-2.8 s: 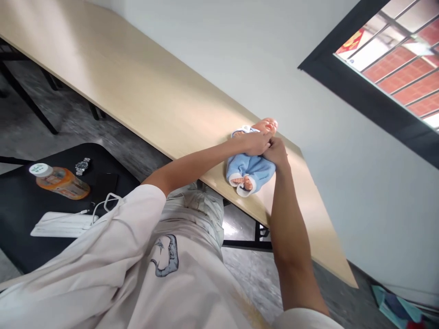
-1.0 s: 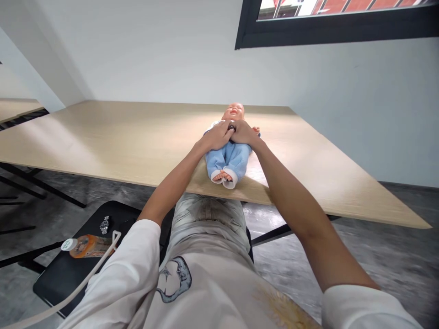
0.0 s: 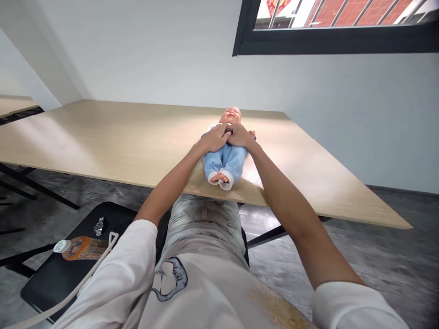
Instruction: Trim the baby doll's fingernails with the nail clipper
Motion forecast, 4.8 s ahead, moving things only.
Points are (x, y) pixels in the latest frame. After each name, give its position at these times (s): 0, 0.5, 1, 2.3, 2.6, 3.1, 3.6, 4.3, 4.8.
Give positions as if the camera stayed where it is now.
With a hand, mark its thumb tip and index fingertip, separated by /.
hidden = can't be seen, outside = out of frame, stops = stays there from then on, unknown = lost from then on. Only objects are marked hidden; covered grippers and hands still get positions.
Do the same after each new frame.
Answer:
left hand: (233, 132)/(232, 132) (229, 132)/(231, 133) (226, 136)/(228, 134) (216, 143)/(223, 144) stops

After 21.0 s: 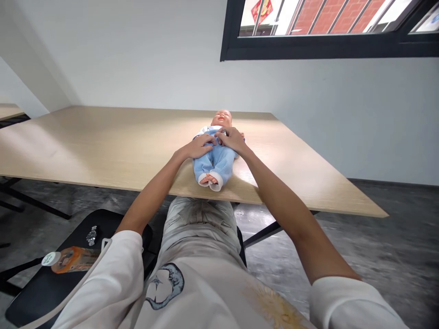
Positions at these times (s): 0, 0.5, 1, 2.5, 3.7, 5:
left hand: (209, 148)/(216, 147) (210, 148)/(216, 147) (210, 148)/(215, 147) (210, 148)/(215, 147) (211, 147)/(216, 147) (217, 142)/(215, 145)

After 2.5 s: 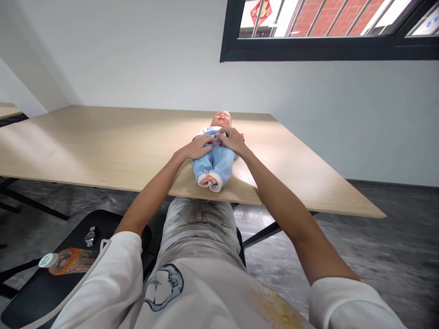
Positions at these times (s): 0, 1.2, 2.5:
left hand: (210, 148)/(215, 147) (211, 148)/(216, 148) (217, 143)/(215, 146)

